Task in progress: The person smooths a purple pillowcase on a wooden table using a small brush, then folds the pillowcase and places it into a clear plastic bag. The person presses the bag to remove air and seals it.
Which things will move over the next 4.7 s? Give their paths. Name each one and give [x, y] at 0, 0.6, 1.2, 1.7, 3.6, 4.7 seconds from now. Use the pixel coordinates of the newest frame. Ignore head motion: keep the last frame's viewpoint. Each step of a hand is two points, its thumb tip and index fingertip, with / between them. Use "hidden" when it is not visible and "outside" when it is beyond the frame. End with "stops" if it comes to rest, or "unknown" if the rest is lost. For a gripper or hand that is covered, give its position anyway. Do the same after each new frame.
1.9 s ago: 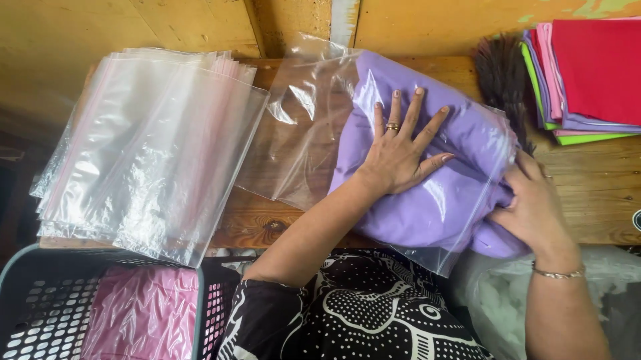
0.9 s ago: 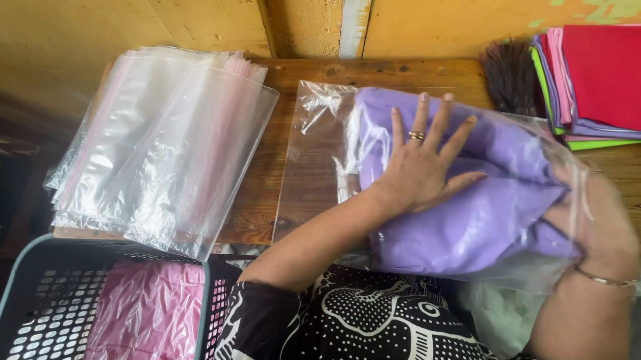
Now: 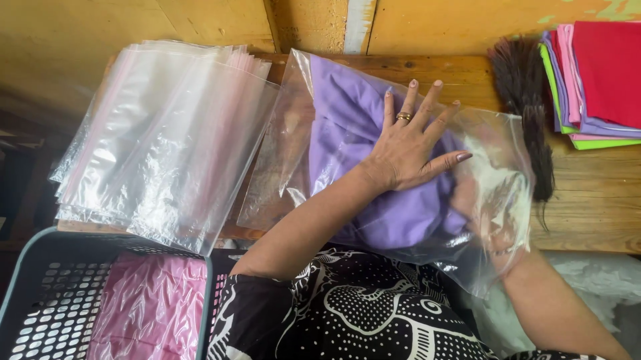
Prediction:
purple stuffed pillowcase: [386, 155] [392, 131] [377, 131] [364, 121] [356, 157] [353, 166]
clear plastic zip bag: [393, 170] [395, 143] [392, 151] [394, 147] [381, 168] [373, 175]
left hand: [466, 157]/[459, 104] [452, 175]/[435, 119] [448, 177]/[434, 118] [449, 176]/[422, 114] [417, 167]/[408, 115] [433, 146]/[425, 94]
right hand: [449, 189]/[456, 132] [421, 202]/[465, 159] [423, 222]/[454, 150] [429, 185]/[432, 199] [442, 146]/[453, 124] [441, 152]/[466, 123]

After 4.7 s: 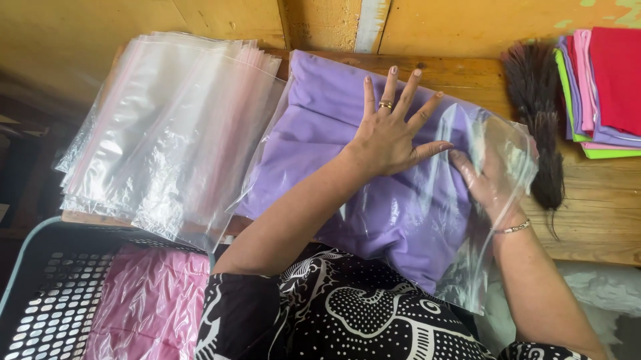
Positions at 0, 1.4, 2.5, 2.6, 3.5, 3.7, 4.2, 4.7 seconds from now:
purple stuffed pillowcase: [363, 165] [372, 160] [368, 159] [366, 158] [335, 147] [340, 150] [364, 148] [363, 147]
clear plastic zip bag: [383, 174] [391, 166] [386, 163] [383, 159] [355, 150] [363, 150] [388, 150] [380, 147]
left hand: [448, 148]/[441, 94] [443, 136]/[430, 95] [441, 129]/[428, 87] [441, 125]/[426, 81] [392, 94]/[361, 58] [396, 108]/[370, 69] [388, 133]/[375, 85] [389, 135]/[376, 88]
right hand: [453, 154]/[480, 126] [454, 174]/[466, 133] [511, 163]/[489, 150] [462, 172]/[463, 152] [455, 136]/[453, 133] [478, 126]/[477, 132] [513, 170]/[471, 176] [471, 206]/[451, 172]

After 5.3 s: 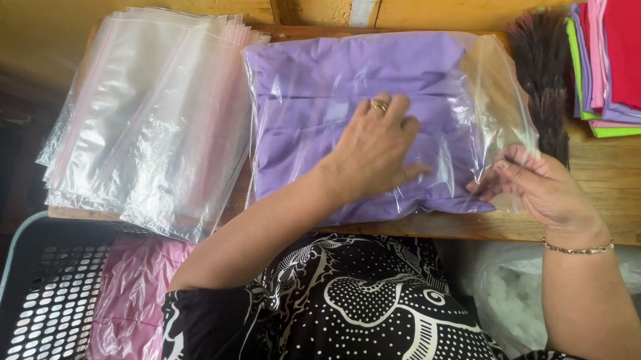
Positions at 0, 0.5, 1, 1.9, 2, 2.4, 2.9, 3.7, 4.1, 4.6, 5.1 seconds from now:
purple stuffed pillowcase: [366, 126] [366, 119] [366, 117] [376, 133] [379, 141] [375, 140] [374, 133] [376, 137] stops
clear plastic zip bag: [389, 126] [374, 121] [374, 118] [405, 132] [401, 141] [397, 140] [386, 134] stops
left hand: [427, 172]/[399, 130] [387, 196]/[389, 178] [389, 215]/[392, 157] [392, 171]/[370, 107] [396, 186]/[372, 120] [395, 97]/[369, 54] [388, 93]/[370, 53] [382, 97]/[368, 64] [382, 99]/[368, 65] [384, 96]/[368, 62] [389, 79]/[365, 42]
right hand: [500, 166]/[492, 174] [452, 216]/[452, 164] [454, 189]/[459, 172] [549, 166]/[528, 183] [553, 168]/[543, 177] [414, 125]/[427, 79] [397, 77]/[423, 42] [388, 84]/[413, 53] [388, 86]/[415, 52] [389, 82]/[415, 47] [502, 102]/[506, 110]

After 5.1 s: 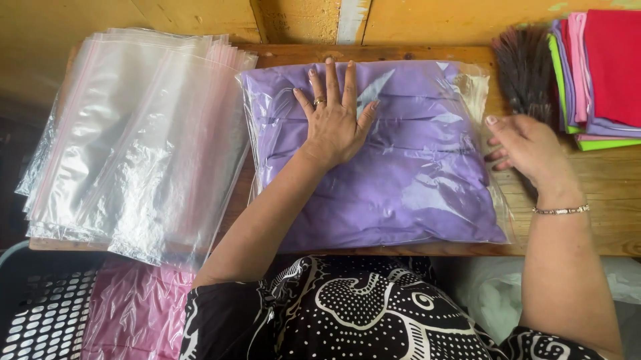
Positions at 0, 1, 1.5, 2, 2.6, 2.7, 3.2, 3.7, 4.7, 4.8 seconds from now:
purple stuffed pillowcase: [369, 155] [358, 160] [354, 161] [352, 163] [350, 163] [349, 160] [345, 161] [350, 161] stops
clear plastic zip bag: [375, 156] [360, 161] [359, 162] [358, 164] [358, 164] [358, 161] [356, 162] [358, 163] [366, 165] [367, 166]
left hand: [376, 102]/[351, 64] [462, 158]/[460, 110] [457, 157]/[453, 120] [459, 165]/[449, 121] [462, 167]/[447, 120] [462, 168]/[448, 121] [463, 173]/[449, 122] [462, 176]/[449, 122] [400, 116]/[386, 79] [374, 114]/[349, 77]
right hand: [488, 122]/[492, 128] [461, 175]/[456, 178] [449, 178]/[434, 174] [459, 209]/[458, 215] [474, 223]/[466, 220] [474, 223]/[463, 214] [458, 222]/[455, 220] [487, 238]/[480, 215] [392, 213]/[418, 169] [392, 214]/[419, 169]

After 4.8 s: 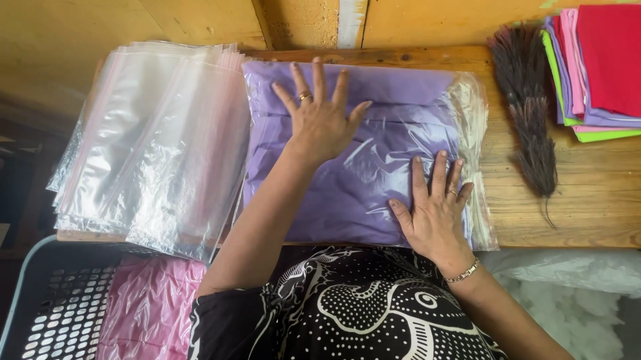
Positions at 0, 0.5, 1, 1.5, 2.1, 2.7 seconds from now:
left hand: [369, 106]/[345, 75] [344, 109]/[317, 79] [346, 112]/[319, 83] [350, 115]/[319, 75] [463, 109]/[460, 75] [450, 123]/[443, 91]
right hand: [390, 203]/[415, 159] [388, 204]/[414, 159] [388, 204]/[415, 159] [388, 204]/[415, 162] [385, 208]/[413, 166] [467, 143]/[482, 115]

